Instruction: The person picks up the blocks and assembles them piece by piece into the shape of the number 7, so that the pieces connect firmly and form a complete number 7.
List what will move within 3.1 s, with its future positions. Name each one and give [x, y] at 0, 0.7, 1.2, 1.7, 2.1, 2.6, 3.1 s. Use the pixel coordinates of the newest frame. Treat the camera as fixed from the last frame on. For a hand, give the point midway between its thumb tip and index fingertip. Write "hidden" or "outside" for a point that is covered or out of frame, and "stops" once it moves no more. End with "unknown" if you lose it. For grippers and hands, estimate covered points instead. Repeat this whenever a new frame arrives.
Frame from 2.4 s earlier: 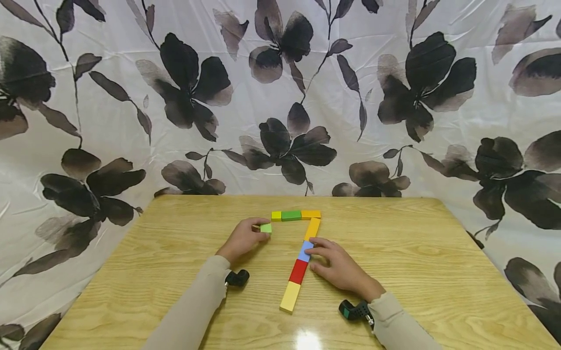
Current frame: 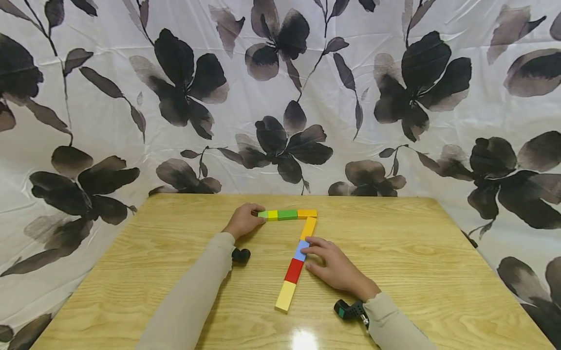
left hand: [258, 214] [259, 214] [260, 215] [260, 215] [253, 215] [244, 223] [239, 232]
right hand: [295, 257] [294, 256] [295, 257] [295, 256] [298, 251] [316, 248] [323, 247]

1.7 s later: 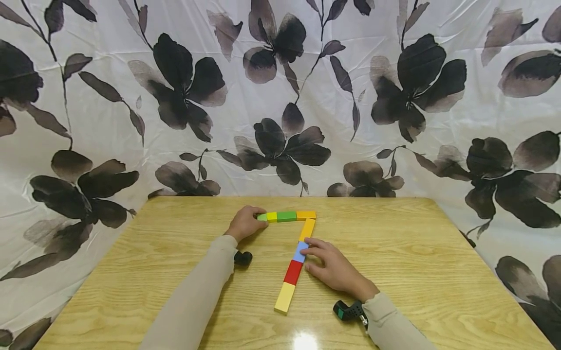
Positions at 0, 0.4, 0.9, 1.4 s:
left hand: [259, 216] [252, 217] [243, 225] [239, 233]
right hand: [294, 257] [297, 252] [315, 249] [322, 248]

